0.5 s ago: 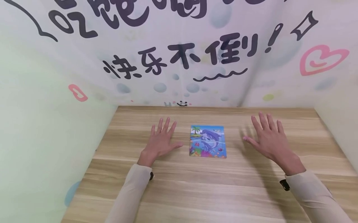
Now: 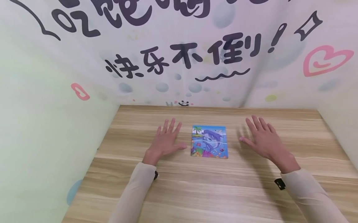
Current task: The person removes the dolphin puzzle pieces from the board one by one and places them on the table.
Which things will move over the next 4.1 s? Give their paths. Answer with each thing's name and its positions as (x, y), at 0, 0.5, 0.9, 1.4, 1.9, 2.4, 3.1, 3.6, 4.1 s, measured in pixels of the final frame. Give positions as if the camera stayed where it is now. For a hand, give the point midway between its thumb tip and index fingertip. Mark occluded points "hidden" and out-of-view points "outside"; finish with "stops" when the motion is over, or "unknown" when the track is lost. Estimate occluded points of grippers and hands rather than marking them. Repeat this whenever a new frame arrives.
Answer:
left hand: (183, 134) (194, 139) (195, 142) stops
right hand: (243, 128) (232, 129) (222, 131) (210, 132) (203, 131) (202, 131) (202, 129) stops

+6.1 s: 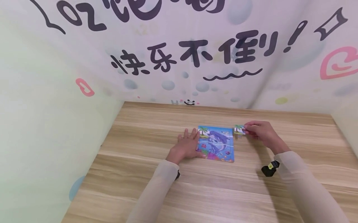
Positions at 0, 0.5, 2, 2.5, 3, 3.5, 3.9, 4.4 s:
right hand: (243, 126) (248, 131) (245, 129) (230, 129) (218, 132) (216, 134) (217, 132) (218, 132)

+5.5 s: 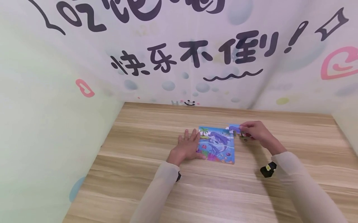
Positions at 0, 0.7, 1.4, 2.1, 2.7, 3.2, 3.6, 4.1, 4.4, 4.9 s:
dolphin head puzzle piece: (234, 129) (251, 132) (260, 134) stops
right hand: (239, 128) (255, 132) (264, 134) (264, 135) (265, 134) (250, 135) (234, 136) (228, 137) (228, 136) (227, 134)

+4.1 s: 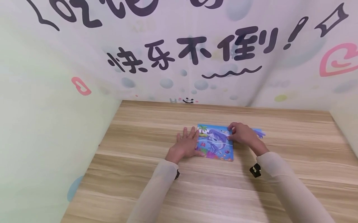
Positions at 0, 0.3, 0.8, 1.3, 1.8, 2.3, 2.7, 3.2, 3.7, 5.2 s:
sky and dolphin fin corner puzzle piece: (225, 132) (225, 132) (224, 132) (223, 134) (239, 130) (255, 131) (264, 132) (274, 132) (270, 135) (270, 135)
right hand: (227, 134) (227, 134) (226, 131) (227, 132) (242, 129) (257, 129) (267, 130) (276, 131) (275, 134) (237, 137)

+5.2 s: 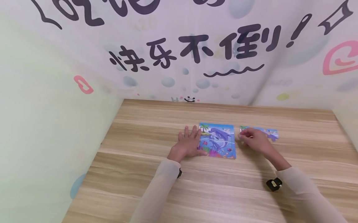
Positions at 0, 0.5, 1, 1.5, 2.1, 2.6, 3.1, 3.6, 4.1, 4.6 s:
right hand: (239, 136) (215, 139) (210, 137) (209, 137) (208, 137) (208, 137) (207, 137) (209, 138) (210, 137) (212, 138)

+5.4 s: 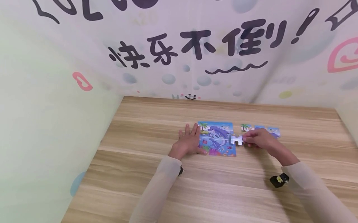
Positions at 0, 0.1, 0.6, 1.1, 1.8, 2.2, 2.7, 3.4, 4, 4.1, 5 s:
blue water edge puzzle piece: (237, 140) (239, 140) (246, 141) (248, 141) (252, 141) (252, 141) (252, 141) (252, 141) (252, 141) (252, 141) hidden
dolphin body puzzle piece: (216, 138) (216, 138) (216, 138) (216, 138) (216, 138) (216, 138) (216, 138) (214, 136) (215, 136) (216, 136) (244, 136)
right hand: (241, 139) (244, 140) (251, 141) (254, 142) (248, 137) (231, 134) (217, 137) (217, 137) (217, 134) (218, 133) (246, 132)

